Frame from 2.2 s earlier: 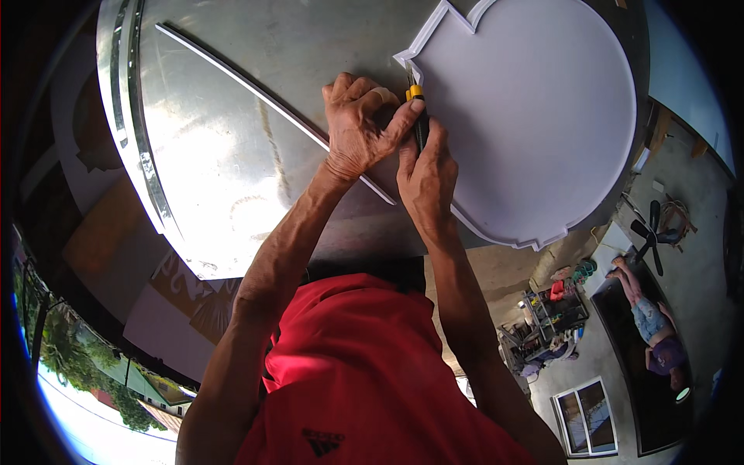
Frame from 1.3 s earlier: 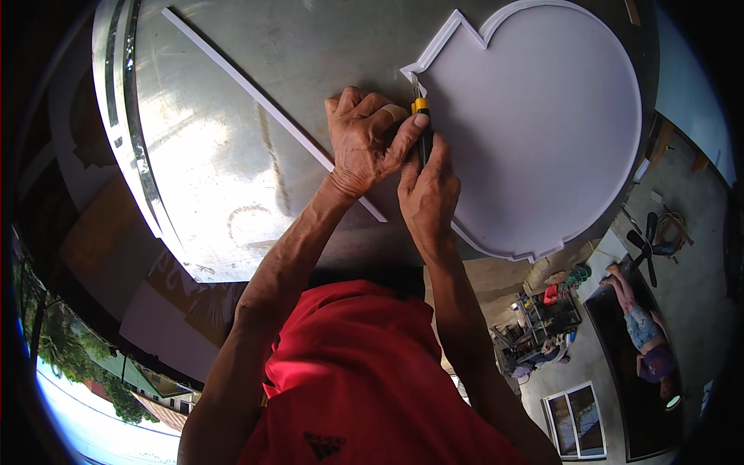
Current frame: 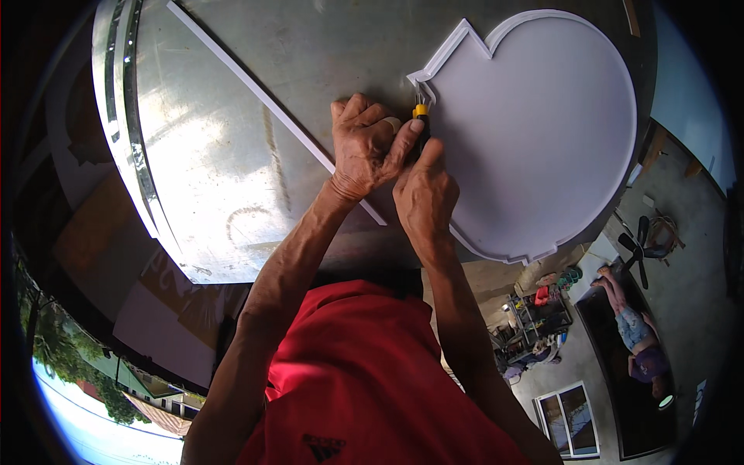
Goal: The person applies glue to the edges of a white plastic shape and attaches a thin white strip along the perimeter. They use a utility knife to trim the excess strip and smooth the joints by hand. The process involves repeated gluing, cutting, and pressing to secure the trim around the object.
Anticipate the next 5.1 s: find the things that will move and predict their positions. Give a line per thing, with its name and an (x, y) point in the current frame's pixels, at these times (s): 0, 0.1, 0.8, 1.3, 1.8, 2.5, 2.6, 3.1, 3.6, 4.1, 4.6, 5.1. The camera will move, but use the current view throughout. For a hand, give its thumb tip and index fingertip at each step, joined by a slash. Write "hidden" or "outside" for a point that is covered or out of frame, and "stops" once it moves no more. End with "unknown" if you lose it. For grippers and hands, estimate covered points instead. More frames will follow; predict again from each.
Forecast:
yellow and black utility knife: (421, 130) (416, 137) (429, 134) (430, 134) (430, 133) (428, 131) (428, 132) (435, 138) (496, 154) (491, 147) (485, 145) (478, 144)
left hand: (420, 128)/(402, 129) (421, 130)/(402, 129) (430, 133)/(412, 119) (430, 132)/(413, 119) (428, 130)/(414, 118) (426, 130)/(413, 119) (425, 129)/(412, 120) (381, 101)/(375, 77) (409, 105)/(415, 73) (393, 95)/(401, 70) (392, 91)/(394, 61) (388, 67)/(384, 49)
right hand: (404, 159)/(423, 150) (403, 163)/(425, 146) (413, 155)/(435, 137) (412, 154)/(436, 137) (411, 153)/(433, 139) (412, 155)/(429, 147) (411, 155)/(427, 147) (426, 153)/(432, 153) (495, 153)/(483, 162) (494, 146)/(482, 157) (486, 147)/(477, 156) (476, 138)/(468, 148)

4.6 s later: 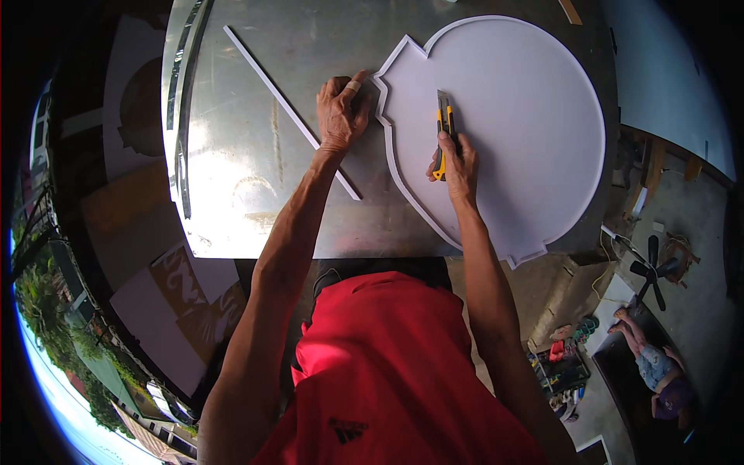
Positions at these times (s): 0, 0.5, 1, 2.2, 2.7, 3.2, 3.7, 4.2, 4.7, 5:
yellow and black utility knife: (445, 133) (440, 134) (452, 184) (501, 253) (514, 245) (517, 228) (506, 237) stops
left hand: (369, 96)/(368, 73) (367, 80)/(365, 68) (359, 67)/(354, 64) (423, 231)/(428, 223) (438, 254)/(437, 247) (470, 244)/(464, 237) (478, 240)/(468, 232) (496, 239)/(469, 232) stops
right hand: (443, 131)/(443, 146) (435, 126)/(434, 140) (449, 197)/(456, 197) (495, 252)/(490, 253) (507, 255)/(510, 254) (520, 240)/(521, 230) (510, 247)/(513, 236) (504, 243)/(507, 233) stops

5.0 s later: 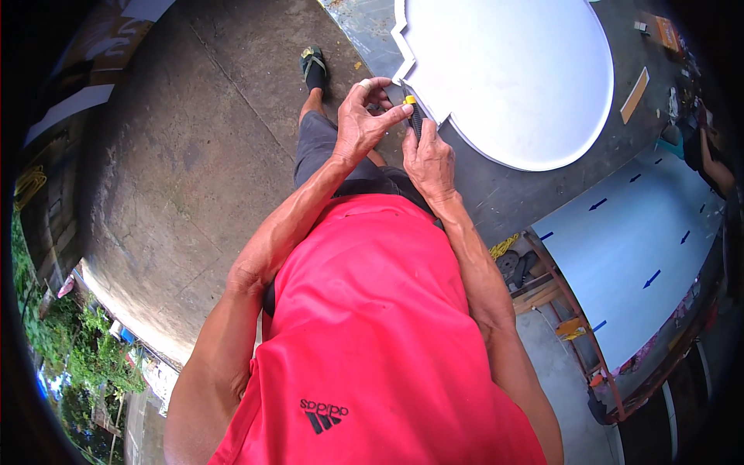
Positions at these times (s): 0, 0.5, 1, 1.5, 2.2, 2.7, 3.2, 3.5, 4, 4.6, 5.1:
yellow and black utility knife: (415, 119) (414, 118) (414, 118) (412, 119) (410, 117) (444, 147) (475, 158) stops
left hand: (410, 111)/(390, 84) (409, 110)/(390, 84) (408, 110)/(389, 84) (407, 111)/(390, 84) (392, 98)/(385, 79) (390, 99)/(390, 74) (394, 116)/(403, 97) (411, 118)/(418, 104) (430, 124)/(428, 106) (423, 118)/(431, 108) (432, 125)/(432, 115)
right hand: (408, 131)/(421, 128) (406, 131)/(420, 129) (405, 131)/(418, 130) (405, 129)/(418, 133) (401, 128)/(415, 131) (438, 158)/(443, 156) (470, 158)/(464, 165) stops

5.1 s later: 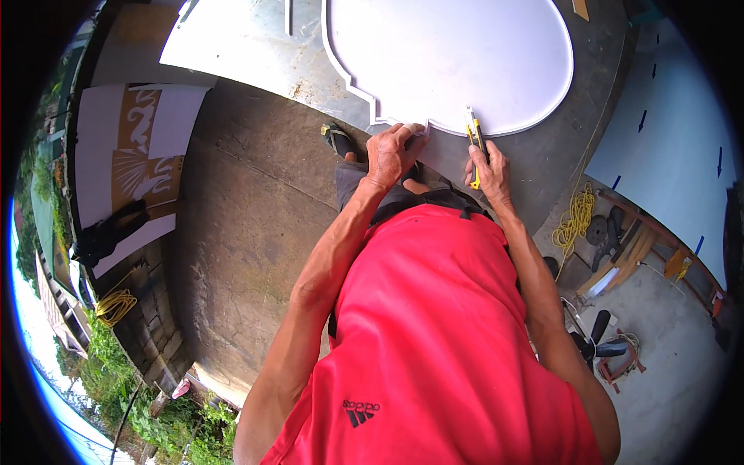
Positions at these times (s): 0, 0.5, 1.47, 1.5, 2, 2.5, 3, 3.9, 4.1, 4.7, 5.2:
yellow and black utility knife: (477, 144) (478, 144) (452, 167) (448, 169) (401, 169) (400, 162) (398, 161) (396, 158) (396, 159) (402, 166) (435, 192)
right hand: (472, 145)/(473, 157) (473, 145)/(475, 157) (445, 165)/(445, 173) (438, 169)/(438, 176) (389, 169)/(403, 172) (386, 163)/(408, 165) (382, 162)/(400, 168) (375, 160)/(397, 168) (380, 160)/(392, 168) (393, 164)/(393, 166) (423, 189)/(429, 191)

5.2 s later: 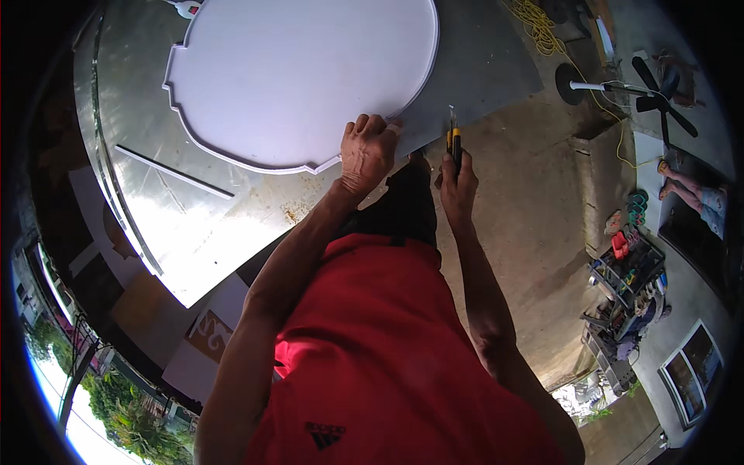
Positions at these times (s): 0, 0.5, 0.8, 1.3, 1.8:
yellow and black utility knife: (453, 146) (461, 136) (464, 138) (467, 145) (474, 146)
left hand: (396, 140)/(401, 124) (370, 129)/(369, 116) (232, 126)/(227, 117) (198, 104)/(186, 103) (204, 106)/(188, 103)
right hand: (444, 155)/(449, 150) (456, 141)/(456, 140) (458, 141)/(458, 142) (464, 142)/(467, 141) (466, 138)/(471, 136)

